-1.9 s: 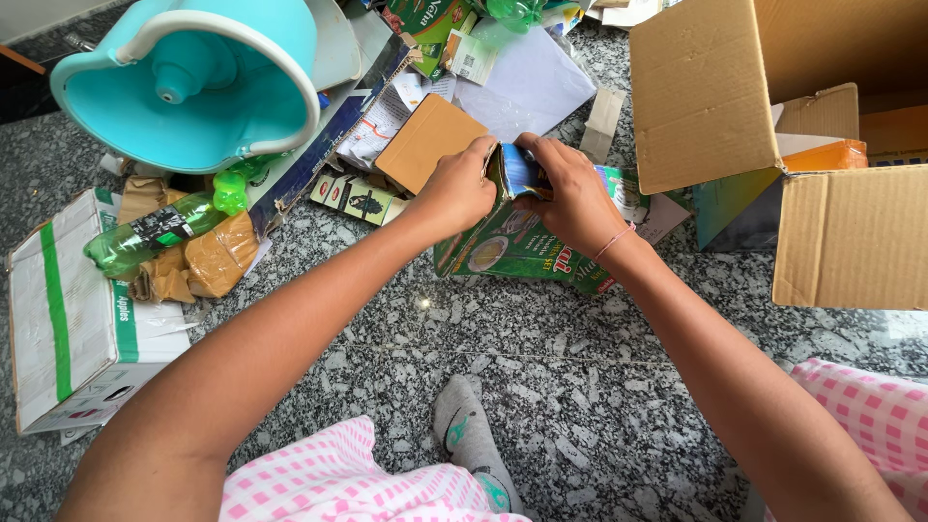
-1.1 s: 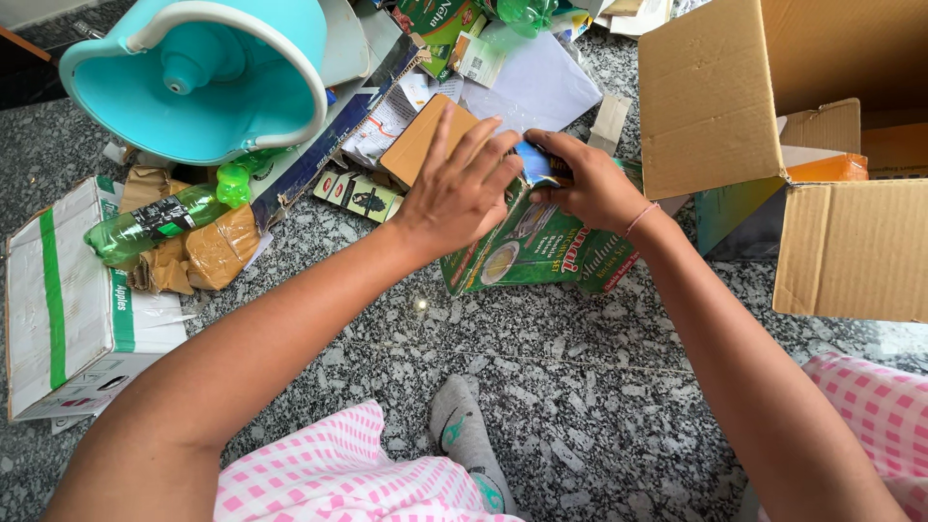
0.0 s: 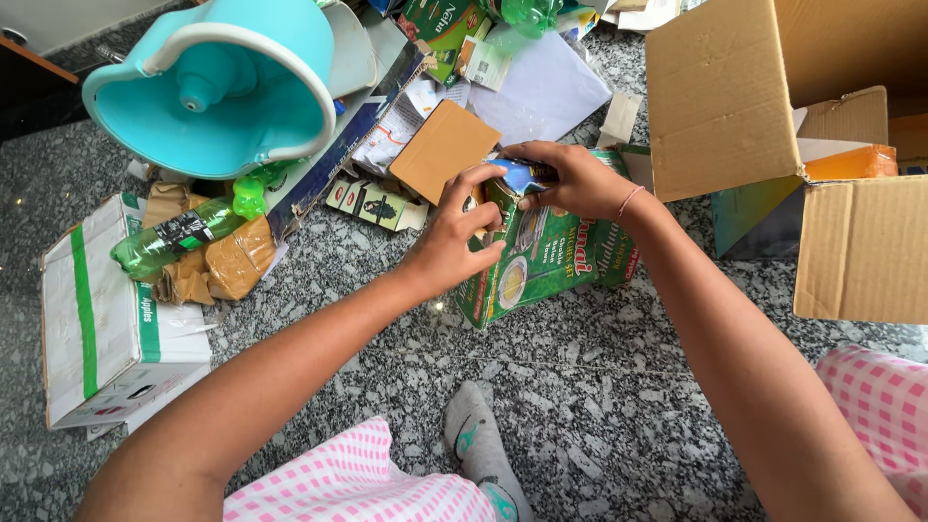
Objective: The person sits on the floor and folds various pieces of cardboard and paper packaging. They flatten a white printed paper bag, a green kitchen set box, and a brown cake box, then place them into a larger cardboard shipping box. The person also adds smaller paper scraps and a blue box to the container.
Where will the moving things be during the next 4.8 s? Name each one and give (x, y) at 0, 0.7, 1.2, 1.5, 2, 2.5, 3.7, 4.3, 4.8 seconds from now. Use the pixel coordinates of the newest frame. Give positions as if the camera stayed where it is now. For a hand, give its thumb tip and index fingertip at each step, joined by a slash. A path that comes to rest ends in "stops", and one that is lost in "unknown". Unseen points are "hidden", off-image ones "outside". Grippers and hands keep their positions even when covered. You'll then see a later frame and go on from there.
green kitchen set box: (545, 246) (550, 238) (541, 239) (540, 236) (541, 240) (501, 231) (474, 215) (479, 226) (505, 238)
left hand: (502, 247)/(485, 234) (516, 226)/(504, 195) (505, 244)/(494, 199) (494, 247)/(492, 202) (508, 259)/(500, 219) (457, 218)/(433, 178) (484, 259)/(474, 230) (443, 262)/(426, 206) (418, 259)/(411, 255)
right hand: (525, 209)/(503, 151) (532, 187)/(517, 134) (521, 183)/(504, 134) (523, 188)/(506, 137) (528, 192)/(501, 150) (496, 173)/(498, 139) (494, 249)/(496, 241) (474, 282)/(472, 275) (425, 291)/(456, 248)

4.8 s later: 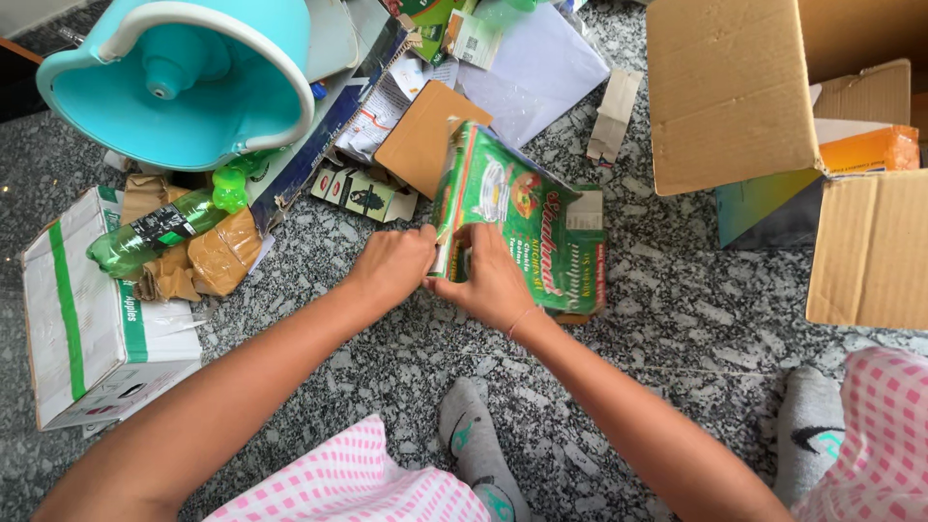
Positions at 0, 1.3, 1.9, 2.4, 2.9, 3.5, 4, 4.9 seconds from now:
green kitchen set box: (515, 225) (512, 189) (498, 205) (504, 208) (473, 235) (474, 250) (466, 228) (522, 251)
left hand: (423, 246)/(416, 242) (499, 217)/(486, 217) (495, 249)/(463, 175) (478, 230)/(477, 185) (477, 209)/(481, 188) (478, 235)/(480, 229) (479, 223)/(483, 213) (496, 262)/(477, 170)
right hand: (429, 282)/(462, 236) (537, 186)/(546, 177) (500, 224)/(496, 209) (499, 228)/(502, 225) (503, 229)/(503, 221) (496, 245)/(495, 236) (468, 265)/(498, 247) (506, 276)/(524, 276)

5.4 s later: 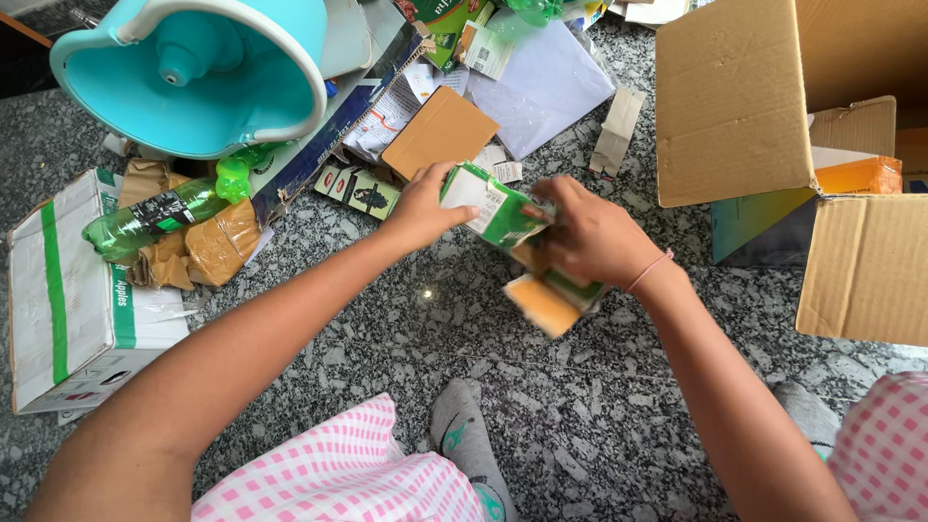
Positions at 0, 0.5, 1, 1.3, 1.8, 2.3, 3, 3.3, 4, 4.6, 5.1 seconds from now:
green kitchen set box: (522, 239) (531, 256) (535, 266) (541, 284) (572, 335) (528, 284) (525, 285) (534, 289) (550, 309) (558, 303) (563, 309)
torn green and brown cardboard scrap: hidden hidden (552, 252) (534, 270) (578, 212) (586, 195) (511, 195) (511, 194) (523, 198) (521, 204) (529, 180)
left hand: (477, 215)/(456, 164) (486, 214)/(478, 217) (486, 230)/(485, 227) (485, 237)/(486, 231) (524, 265)/(518, 221) (485, 226)/(484, 173) (473, 253)/(474, 235) (472, 270)/(467, 242) (507, 262)/(496, 236) (505, 298)/(492, 253) (538, 285)/(504, 254)
right hand: (544, 247)/(541, 200) (537, 269)/(521, 227) (550, 257)/(526, 226) (536, 274)/(491, 228) (556, 220)/(539, 211) (552, 206)/(551, 193) (489, 218)/(492, 187) (484, 218)/(508, 178) (529, 204)/(532, 183) (521, 210)/(522, 188) (525, 176)/(534, 169)

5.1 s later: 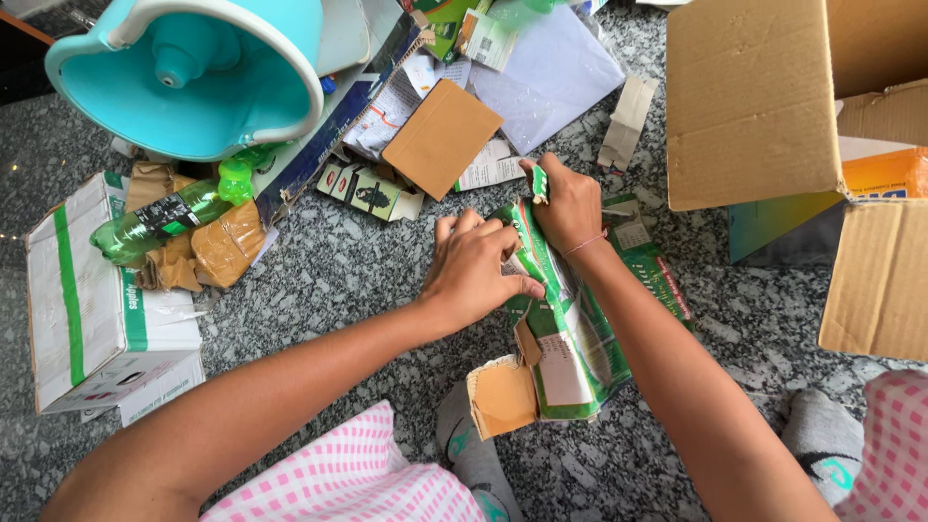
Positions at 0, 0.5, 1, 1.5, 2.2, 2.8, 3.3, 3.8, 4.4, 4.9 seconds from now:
green kitchen set box: (573, 319) (540, 266) (546, 252) (499, 240) (556, 209) (542, 218) (543, 212) (546, 214) (541, 223) (544, 221)
torn green and brown cardboard scrap: (538, 183) (604, 140) (623, 128) (570, 179) (538, 277) (634, 245) (535, 276) (545, 276) (624, 229) (709, 178)
left hand: (547, 297)/(511, 264) (477, 231)/(465, 193) (514, 252)/(484, 215) (452, 241)/(438, 208) (517, 312)/(491, 247) (526, 302)/(516, 288) (506, 295)/(482, 291) (526, 257)/(514, 229) (543, 279)/(518, 234) (544, 279)/(520, 238)
right hand: (534, 178)/(543, 171) (599, 119)/(599, 131) (616, 106)/(623, 127) (551, 178)/(550, 168) (510, 296)/(522, 267) (586, 252)/(601, 235) (515, 303)/(509, 248) (525, 298)/(532, 264) (646, 196)/(682, 142) (582, 317)/(560, 260)

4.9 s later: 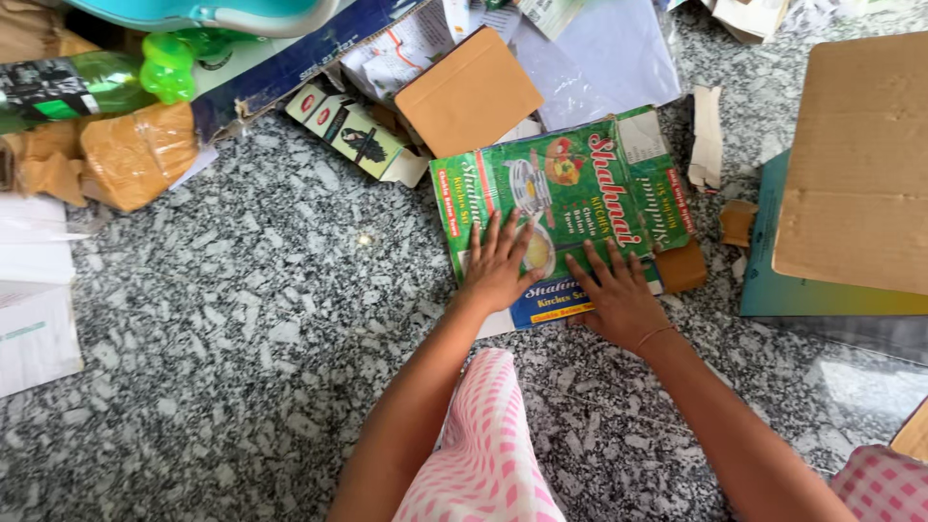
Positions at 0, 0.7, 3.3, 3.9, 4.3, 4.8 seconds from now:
green kitchen set box: (563, 210) (550, 230) hidden outside outside outside
right hand: (573, 323)/(569, 258) (503, 222)/(509, 175) unknown

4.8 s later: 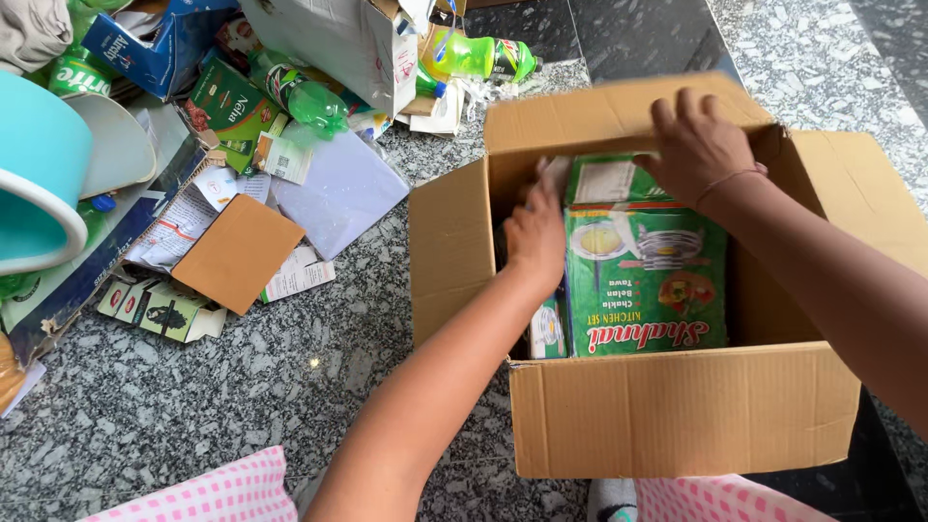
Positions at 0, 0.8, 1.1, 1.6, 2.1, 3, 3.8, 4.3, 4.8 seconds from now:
green kitchen set box: (638, 261) (621, 294) (607, 293) (600, 300) (610, 296) stops
flat brown cardboard piece: (238, 252) (238, 252) (238, 252) (238, 252) (238, 252) (238, 252) (238, 252) (238, 252) (240, 271)
crumpled white printed paper: (174, 232) (174, 232) (174, 232) (174, 232) (174, 232) (174, 232) (174, 232) (174, 232) (184, 262)
left hand: (549, 232)/(535, 176) (551, 300)/(551, 258) (542, 311)/(553, 265) (530, 320)/(541, 279) (542, 319)/(542, 280) (594, 283)/(580, 253) (254, 261)/(240, 185) (256, 310)/(218, 262) (219, 268)/(217, 273)
right hand: (641, 158)/(670, 111) (637, 324)/(625, 248) (638, 334)/(619, 263) (611, 360)/(602, 281) (608, 332)/(600, 277) (599, 235)/(597, 224) (243, 231)/(236, 185) (305, 302)/(319, 266) (293, 293)/(325, 272)

